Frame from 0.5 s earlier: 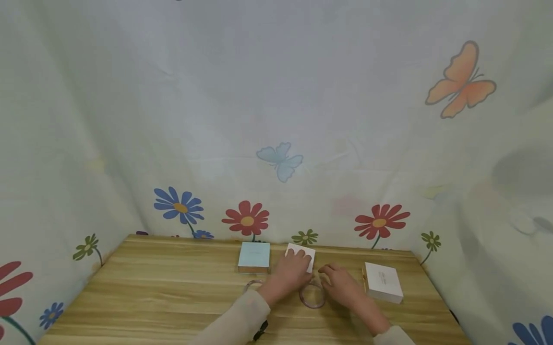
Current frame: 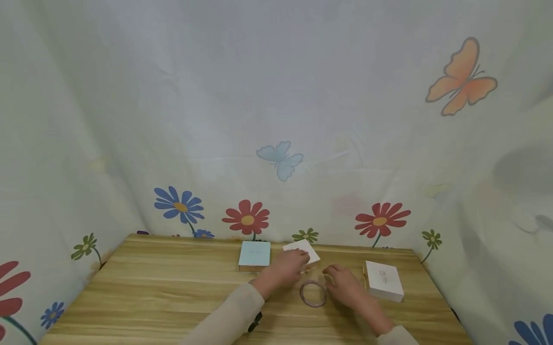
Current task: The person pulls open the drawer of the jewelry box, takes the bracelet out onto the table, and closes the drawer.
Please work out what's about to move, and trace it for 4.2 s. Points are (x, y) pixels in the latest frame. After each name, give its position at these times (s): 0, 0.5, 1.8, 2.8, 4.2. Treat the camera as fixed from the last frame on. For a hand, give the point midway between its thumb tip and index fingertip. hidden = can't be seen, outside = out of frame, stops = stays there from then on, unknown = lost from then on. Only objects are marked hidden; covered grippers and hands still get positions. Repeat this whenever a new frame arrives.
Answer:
left hand: (299, 262) (296, 263) (294, 266) (304, 270) (347, 292)
right hand: (318, 274) (320, 276) (319, 275) (327, 275) (369, 273)

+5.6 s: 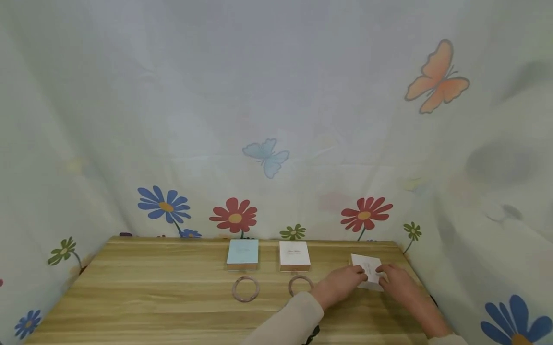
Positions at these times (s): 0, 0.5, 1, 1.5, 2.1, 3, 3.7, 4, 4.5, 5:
white jewelry box: (368, 271) (363, 270) (353, 266) (353, 266) (347, 263) hidden (349, 264) (350, 265) (349, 263) (336, 260)
left hand: (353, 278) (351, 277) (349, 274) (344, 274) (340, 269) unknown

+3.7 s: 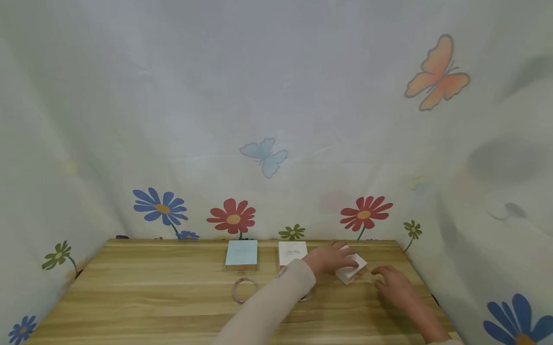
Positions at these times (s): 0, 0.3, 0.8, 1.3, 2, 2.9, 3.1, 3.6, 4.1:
white jewelry box: (349, 265) (350, 265) (349, 264) (336, 260) stops
right hand: (365, 275) (368, 275) (367, 277) (362, 278) (357, 276) (342, 256) (341, 254) (339, 260) (340, 261)

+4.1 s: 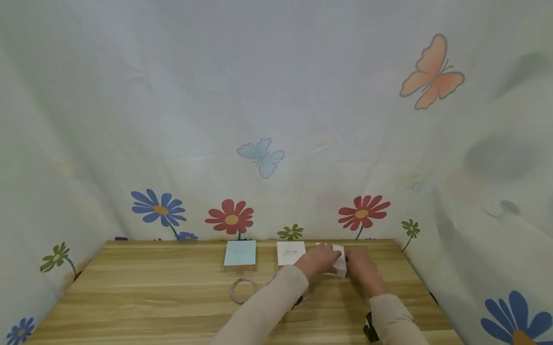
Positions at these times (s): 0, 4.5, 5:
right hand: (339, 261) (364, 261) (350, 249)

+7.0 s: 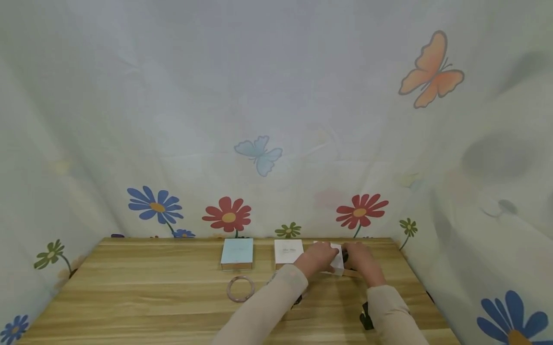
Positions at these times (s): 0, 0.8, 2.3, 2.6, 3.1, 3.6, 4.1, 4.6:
pale purple bracelet: hidden hidden (356, 260) (355, 266) (350, 279) (344, 286) stops
right hand: (336, 257) (338, 257) (340, 258) (340, 264) (337, 274) (331, 281) (326, 284) (325, 284)

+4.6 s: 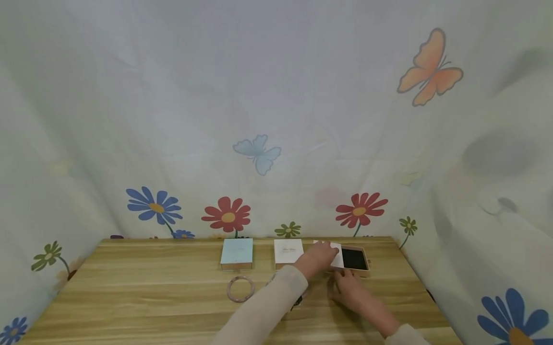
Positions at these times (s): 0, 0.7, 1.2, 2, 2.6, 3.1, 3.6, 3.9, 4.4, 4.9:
right hand: (325, 284) (324, 283) (330, 286) (332, 283) (358, 259) stops

